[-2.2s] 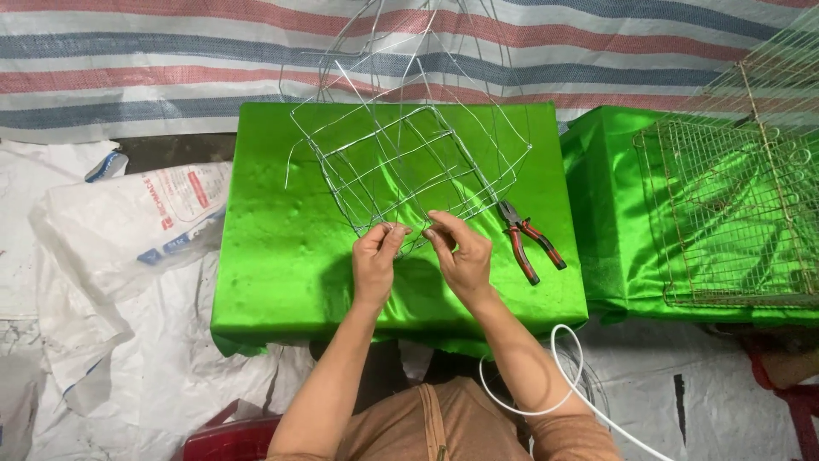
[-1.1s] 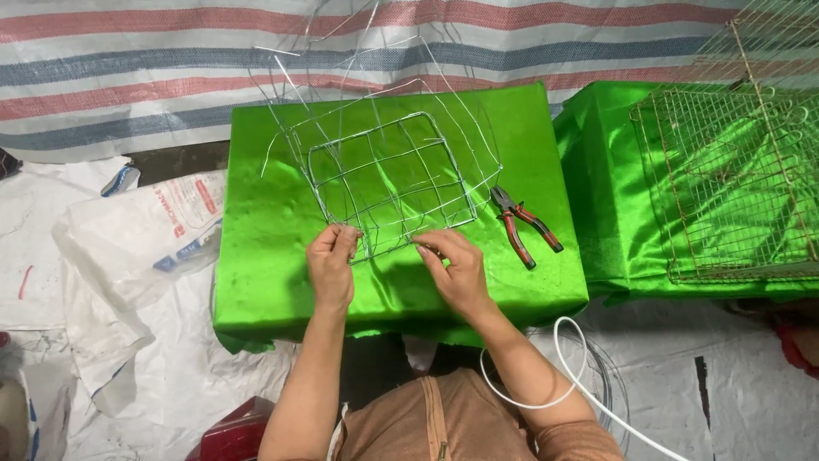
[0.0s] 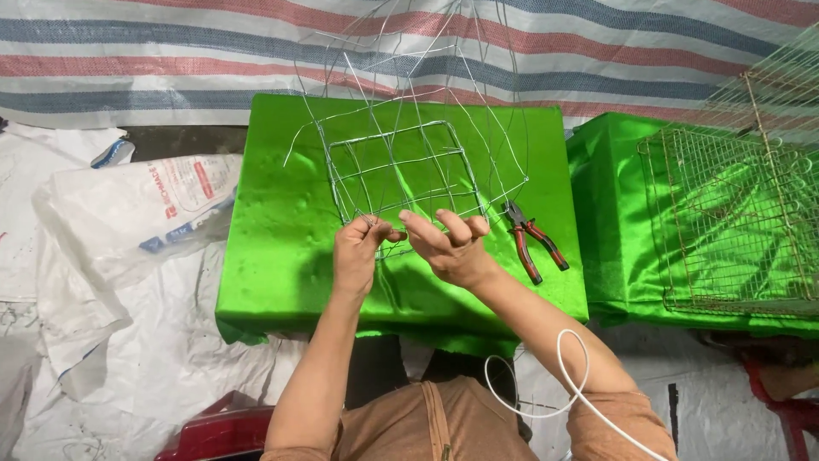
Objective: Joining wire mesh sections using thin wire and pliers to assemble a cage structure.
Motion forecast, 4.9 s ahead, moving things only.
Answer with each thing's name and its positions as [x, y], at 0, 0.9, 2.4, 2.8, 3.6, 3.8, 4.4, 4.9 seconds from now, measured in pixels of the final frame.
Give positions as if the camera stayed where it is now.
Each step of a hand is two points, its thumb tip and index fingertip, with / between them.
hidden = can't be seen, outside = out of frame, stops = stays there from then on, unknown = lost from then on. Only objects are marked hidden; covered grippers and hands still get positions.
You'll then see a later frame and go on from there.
silver wire cage frame: [407, 151] [400, 162] [406, 168] [409, 168] stops
left hand: [390, 221]/[395, 228] [387, 212]/[397, 219] [404, 227]/[407, 233] [396, 223]/[405, 229] [394, 225]/[404, 230] [401, 236]/[407, 229] [401, 231]/[401, 231] [390, 235]/[395, 227]
right hand: [418, 224]/[418, 235] [397, 127]/[393, 121] [425, 235]/[427, 249] [401, 300]/[395, 298] [411, 237]/[420, 227] [411, 228]/[432, 229] [413, 223]/[423, 236] [412, 224]/[413, 226]

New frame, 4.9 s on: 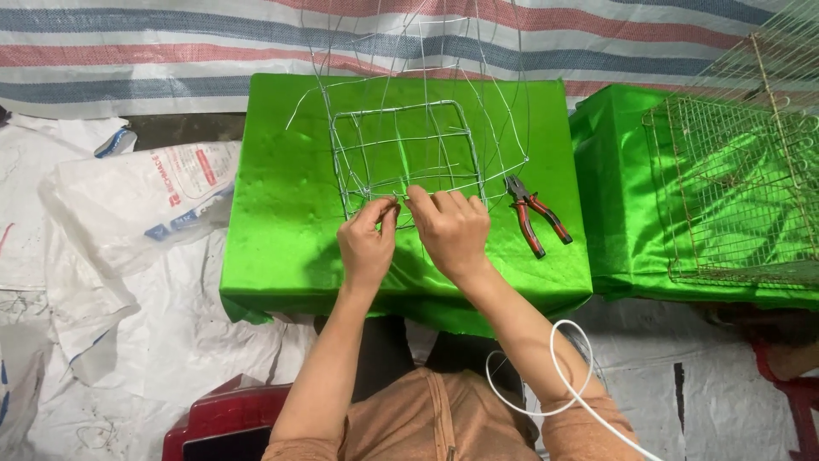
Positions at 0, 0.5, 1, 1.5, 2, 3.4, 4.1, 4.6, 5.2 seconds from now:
red and black pliers: [531, 210] [531, 210] [531, 210] [531, 210] [532, 210] [482, 268] [485, 260] [488, 253] [488, 253]
left hand: [390, 207]/[395, 199] [361, 196]/[375, 192] [369, 187]/[374, 191] [369, 188]/[371, 193] [368, 191]/[365, 188] [395, 214]/[398, 215] [396, 215]/[399, 212] [403, 213]/[402, 207] [403, 196]/[408, 183]
right hand: [411, 194]/[413, 197] [414, 196]/[409, 199] [437, 223]/[432, 218] [443, 228]/[439, 220] [535, 231]/[545, 228] [490, 294]/[491, 284] [401, 191]/[399, 197] [418, 186]/[412, 193] [426, 249]/[427, 232]

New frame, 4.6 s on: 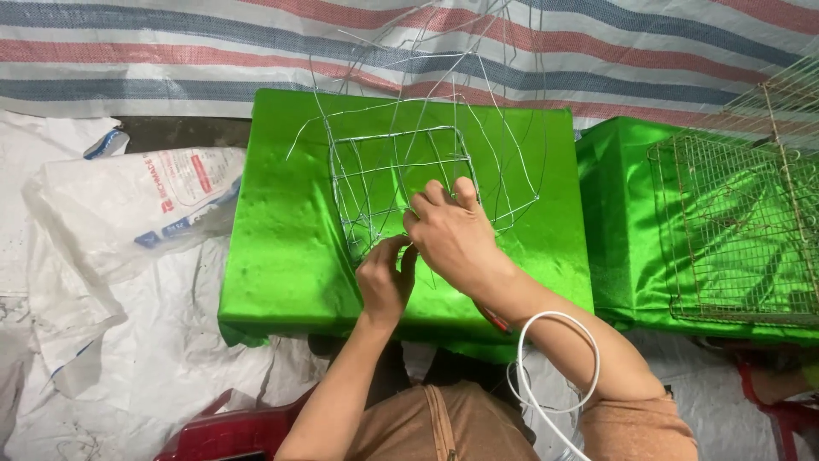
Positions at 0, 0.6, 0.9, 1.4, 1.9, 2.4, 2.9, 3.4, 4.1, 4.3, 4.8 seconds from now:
silver wire cage frame: [412, 161] [425, 161] [420, 160] [430, 156] [422, 149] [427, 151] [425, 154] [427, 153] [431, 153] [436, 148] [440, 146]
left hand: [410, 244]/[409, 239] [415, 235]/[421, 222] [405, 238]/[417, 236] [414, 244]/[422, 239] [407, 234]/[418, 228] [412, 242]/[420, 227] [413, 234]/[414, 229] [412, 234]/[412, 231] [411, 226]/[419, 221] [409, 228]/[424, 204] [406, 217]/[413, 204]
right hand: [428, 220]/[421, 226] [431, 278]/[432, 259] [409, 283]/[404, 288] [416, 246]/[414, 245] [417, 225]/[411, 249] [415, 233]/[411, 246] [417, 233]/[404, 237] [411, 235]/[411, 249] [412, 222]/[412, 251] [419, 214]/[422, 246] [413, 262]/[415, 240]

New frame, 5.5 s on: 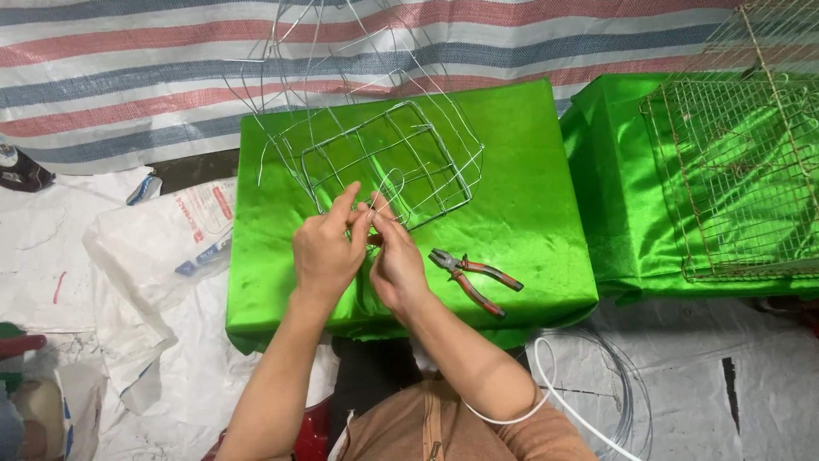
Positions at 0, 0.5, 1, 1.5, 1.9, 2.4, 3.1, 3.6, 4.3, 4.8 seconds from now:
silver wire cage frame: [379, 145] [377, 146] [366, 151] [365, 161] [361, 162] [362, 172] [352, 173] [347, 165] [346, 167] [353, 167]
red and black pliers: [468, 274] [468, 274] [468, 274] [468, 274] [468, 274] [468, 274] [468, 274] [455, 274] [479, 271] [446, 284]
left hand: [368, 214]/[359, 187] [385, 188]/[381, 177] [374, 214]/[370, 227] [325, 273]/[305, 242] [362, 259]/[370, 248] [369, 268]/[384, 261] [360, 270]/[373, 268] [353, 260]/[366, 249] [357, 261]/[371, 249] [359, 261]/[372, 251]
right hand: [370, 213]/[362, 199] [384, 215]/[374, 217] [384, 213]/[373, 206] [408, 209]/[383, 201] [420, 226]/[404, 231] [445, 232]/[420, 224] [435, 225]/[453, 218] [458, 262]/[473, 256] [488, 281]/[499, 289] [450, 319]/[441, 303]

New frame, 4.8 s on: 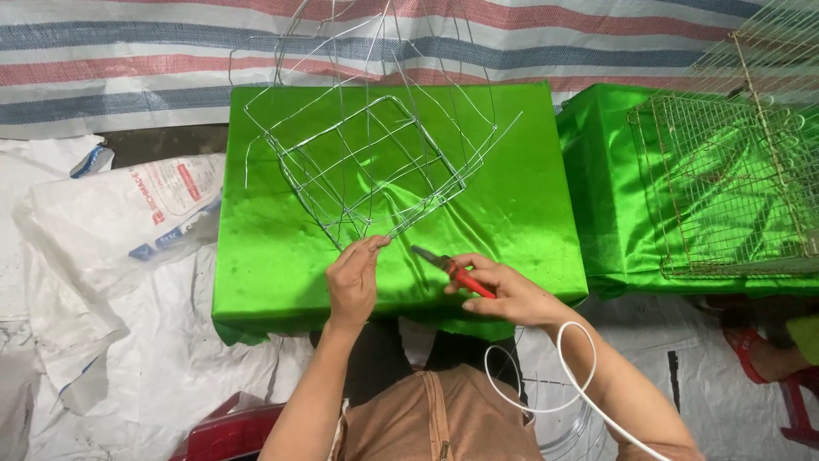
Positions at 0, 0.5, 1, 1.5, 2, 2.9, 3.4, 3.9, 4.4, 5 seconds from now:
red and black pliers: [461, 274] [430, 263] [419, 273] [428, 280] [427, 282] [441, 255] [436, 259] [422, 263] [436, 265] [466, 279]
left hand: [373, 248]/[387, 238] [373, 247]/[387, 238] [373, 248]/[388, 243] [384, 249]/[394, 243] [392, 246]/[399, 241] [386, 239]/[396, 232] [388, 237]/[396, 229] [380, 241]/[390, 233] [374, 240]/[387, 234] [320, 247]/[330, 236]
right hand: [465, 308]/[455, 293] [461, 296]/[447, 269] [442, 281]/[435, 275] [450, 320]/[431, 297] [449, 319]/[435, 306] [478, 288]/[462, 259] [467, 298]/[456, 268] [444, 286]/[437, 268] [445, 287]/[438, 269] [458, 300]/[458, 274]

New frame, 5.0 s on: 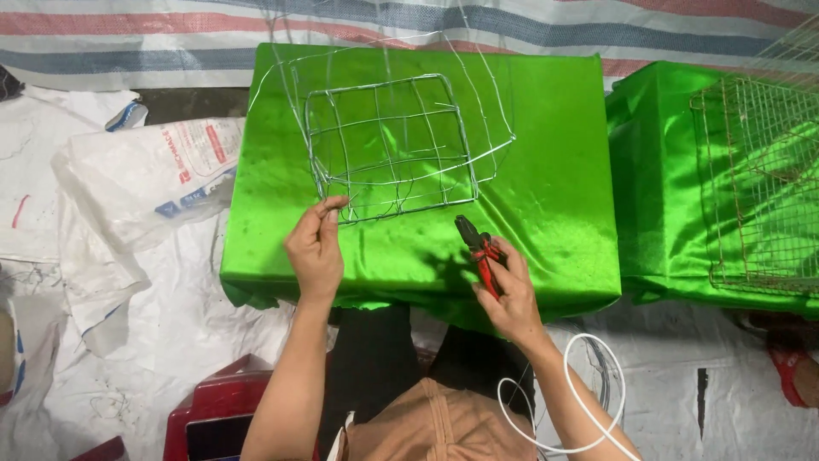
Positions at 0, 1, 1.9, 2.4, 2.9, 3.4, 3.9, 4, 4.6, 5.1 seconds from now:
silver wire cage frame: [394, 125] [385, 130] [411, 139] [413, 132] [417, 134] [418, 134] [416, 135] [414, 135] [412, 134] [407, 141]
red and black pliers: [484, 256] [446, 294] [446, 294] [446, 294] [446, 294] [446, 294] [446, 294] [446, 294] [446, 294] [441, 273]
left hand: [330, 211]/[342, 200] [316, 205]/[319, 192] [338, 214]/[336, 209] [341, 217]/[320, 200] [344, 209]/[339, 201] [349, 208]/[351, 197] [372, 203]/[374, 194] [370, 204]/[374, 197] [368, 200]/[373, 195] [383, 203]/[378, 198]
right hand: [473, 284]/[476, 256] [473, 197]/[494, 176] [500, 192]/[482, 185] [492, 186]/[474, 181] [507, 216]/[529, 194] [395, 211]/[404, 199] [397, 202]/[401, 203] [395, 203]/[397, 201] [435, 229]/[432, 225] [471, 279]/[478, 267]

